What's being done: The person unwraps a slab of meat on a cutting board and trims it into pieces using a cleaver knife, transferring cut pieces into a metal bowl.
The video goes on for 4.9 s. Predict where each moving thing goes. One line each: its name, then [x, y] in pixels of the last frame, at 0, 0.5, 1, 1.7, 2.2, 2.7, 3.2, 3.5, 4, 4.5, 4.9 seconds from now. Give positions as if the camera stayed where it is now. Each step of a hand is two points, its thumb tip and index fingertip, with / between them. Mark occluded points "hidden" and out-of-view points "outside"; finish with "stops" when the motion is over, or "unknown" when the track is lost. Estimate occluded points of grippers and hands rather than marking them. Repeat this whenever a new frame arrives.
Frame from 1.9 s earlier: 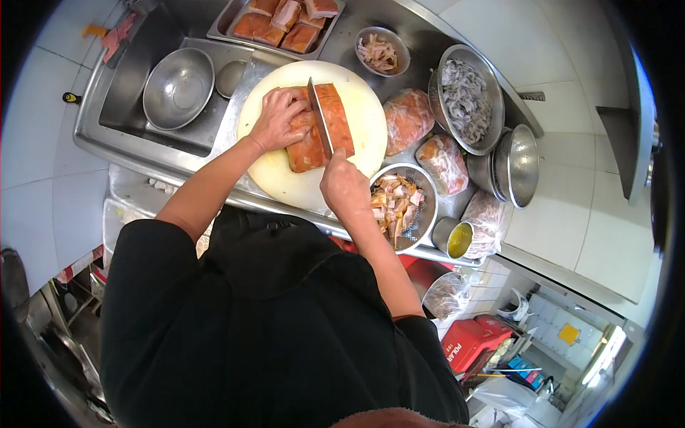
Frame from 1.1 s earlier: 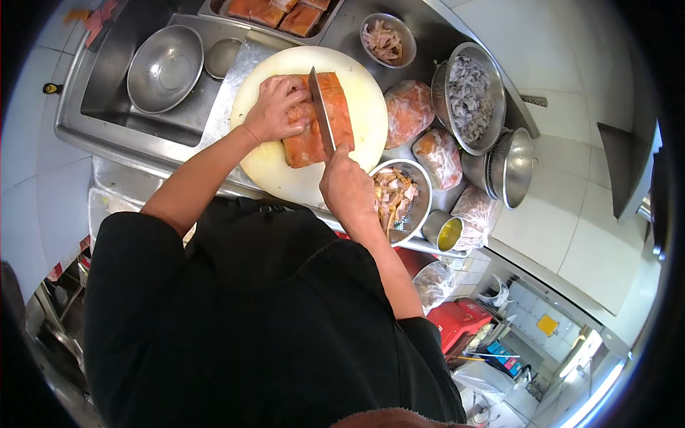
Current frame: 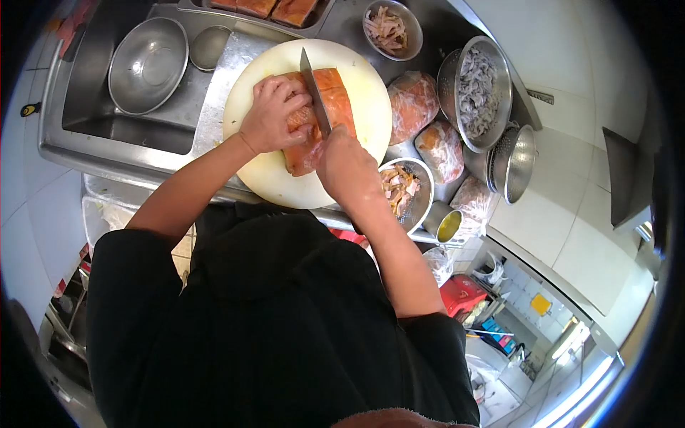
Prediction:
steel cleaver: [315, 94] [312, 89] [310, 86] [318, 105] [322, 118] [333, 167] [356, 205] [377, 212] [387, 193] [385, 161] [376, 173]
pork belly slab: [309, 118] [305, 125] [304, 125] [305, 124] [306, 127] [302, 131] [271, 123] [267, 117] stops
pork belly strip: hidden hidden hidden hidden hidden [342, 120] [342, 120] [343, 123] [339, 139] stops
left hand: [306, 129]/[308, 103] [304, 128]/[307, 102] [303, 125]/[306, 103] [303, 124]/[309, 102] [304, 124]/[308, 104] [308, 123]/[306, 98] [292, 130]/[290, 78] [327, 128]/[365, 110] [345, 157]/[360, 128] [353, 157]/[367, 137] [353, 164]/[369, 133]
right hand: [327, 150]/[337, 146] [320, 137]/[331, 137] [314, 131]/[326, 130] [320, 146]/[332, 152] [324, 157]/[335, 164] [336, 197]/[346, 200] [364, 236]/[368, 236] [368, 242]/[369, 239] [374, 225]/[379, 222] [371, 198]/[376, 197] [366, 212]/[371, 209]

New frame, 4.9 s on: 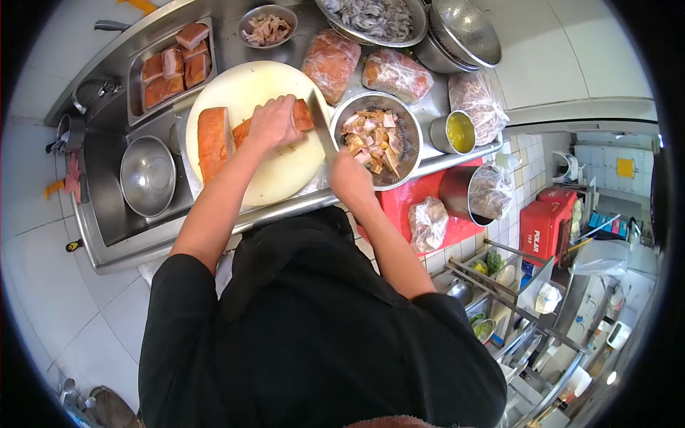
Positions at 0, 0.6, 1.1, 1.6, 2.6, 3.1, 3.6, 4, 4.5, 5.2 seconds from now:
steel cleaver: [322, 126] [350, 148] [339, 151] [339, 150] [293, 135] [277, 132] [277, 129] [275, 128] [275, 129] [327, 114]
pork belly strip: [274, 124] [285, 133] [279, 129] [278, 124] [277, 132] [277, 131] [279, 129] [279, 129] stops
left hand: [297, 133]/[291, 102] [291, 125]/[263, 111] [273, 149]/[276, 116] [288, 130]/[283, 105] [249, 135]/[238, 108] [248, 136]/[238, 105] [268, 147]/[254, 117] [272, 145]/[262, 129] [273, 154]/[259, 120] [292, 143]/[278, 113]
right hand: [339, 164]/[345, 159] [355, 176]/[362, 176] [341, 180]/[350, 181] [339, 179]/[348, 181] [312, 171]/[323, 167] [299, 169]/[309, 165] [298, 167]/[309, 161] [297, 166]/[307, 162] [297, 168]/[307, 162] [338, 151]/[349, 148]

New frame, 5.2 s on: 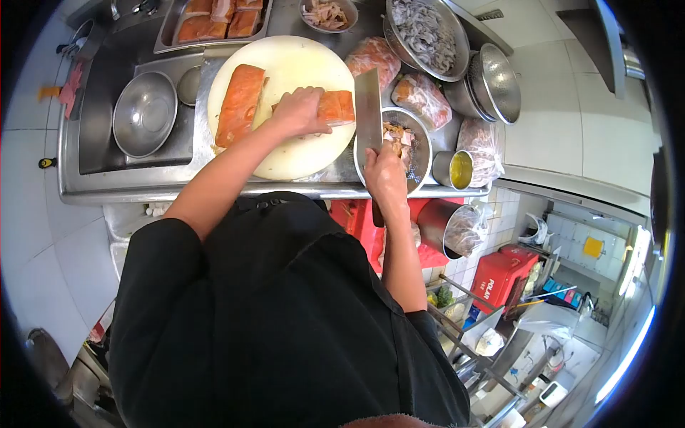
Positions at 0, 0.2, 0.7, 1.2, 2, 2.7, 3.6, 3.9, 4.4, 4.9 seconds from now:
steel cleaver: [368, 114] [359, 113] [345, 106] [335, 86] [342, 159] [354, 171] [353, 165] [355, 160] [354, 162] [346, 151]
pork belly strip: [316, 110] [314, 109] [314, 110] [314, 108] [302, 112] [292, 124] [286, 122] [286, 123] [287, 123] [302, 122]
left hand: [321, 129]/[316, 96] [322, 125]/[317, 101] [319, 121]/[317, 100] [319, 116]/[320, 99] [308, 135]/[315, 97] [357, 111]/[361, 98] [300, 136]/[304, 102] [311, 145]/[316, 104] [309, 146]/[310, 105] [301, 145]/[290, 109]
right hand: [367, 151]/[377, 152] [363, 152]/[373, 153] [353, 148]/[359, 147] [343, 129]/[350, 127] [347, 191]/[355, 190] [354, 201]/[359, 199] [353, 197]/[361, 194] [355, 192]/[363, 188] [351, 192]/[359, 188] [344, 190]/[353, 187]

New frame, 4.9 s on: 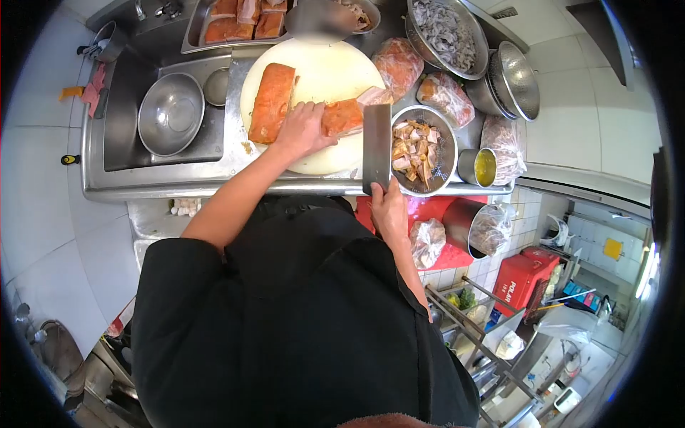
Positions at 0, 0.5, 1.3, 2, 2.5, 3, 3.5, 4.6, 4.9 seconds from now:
steel cleaver: [377, 147] [380, 156] [382, 138] [385, 150] [351, 125] [335, 122] stops
left hand: [333, 141]/[321, 106] [326, 134]/[334, 97] [339, 136]/[343, 106] [328, 137]/[340, 99] [317, 139]/[312, 102] [319, 143]/[318, 114] [322, 144]/[321, 110] [314, 130]/[313, 117] [315, 131]/[313, 116]
right hand: [376, 184]/[384, 181] [378, 188]/[386, 188] [384, 174]/[391, 174] [384, 186]/[390, 184] [359, 168]/[369, 165] [349, 172]/[352, 165] [347, 174]/[352, 164] [354, 168]/[357, 162] [350, 167]/[354, 162]

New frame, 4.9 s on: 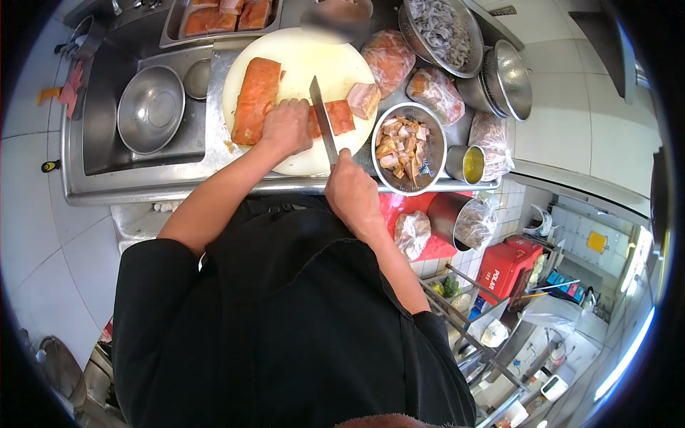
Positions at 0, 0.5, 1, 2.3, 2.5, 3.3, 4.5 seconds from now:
steel cleaver: [323, 120] [416, 147] [387, 156] [368, 136] [366, 134] [348, 116] [423, 178]
left hand: [302, 131]/[300, 115] [319, 132]/[319, 114] [310, 151]/[313, 117] [328, 138]/[330, 119] [328, 135]/[330, 120] [328, 138]/[332, 119] [318, 139]/[321, 102]
right hand: [340, 172]/[344, 166] [406, 185]/[411, 183] [387, 197]/[394, 192] [378, 177]/[385, 175] [379, 177]/[383, 174] [355, 159]/[361, 154] [410, 206]/[412, 204]

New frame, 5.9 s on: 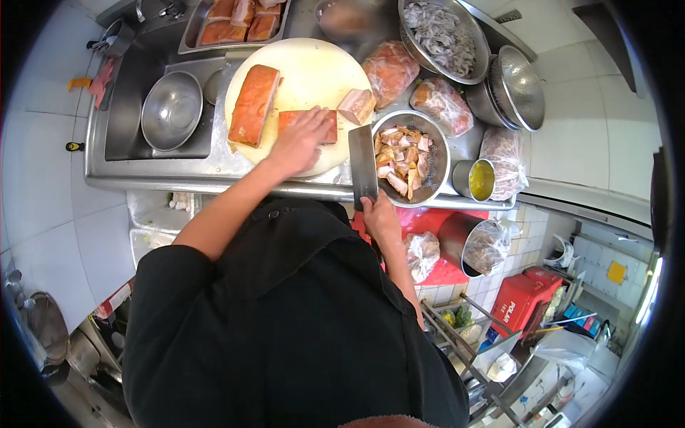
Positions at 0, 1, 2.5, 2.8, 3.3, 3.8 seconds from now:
steel cleaver: [363, 166] [359, 157] [321, 122] [320, 120] [318, 117] [314, 108]
left hand: [316, 148]/[327, 115] [314, 147]/[310, 107] [298, 133]/[295, 97] [304, 141]/[301, 120] stops
right hand: [364, 198]/[375, 195] [360, 194]/[370, 193] [332, 175]/[337, 168] [332, 173]/[337, 167] [329, 170]/[335, 163] [319, 153]/[327, 151]

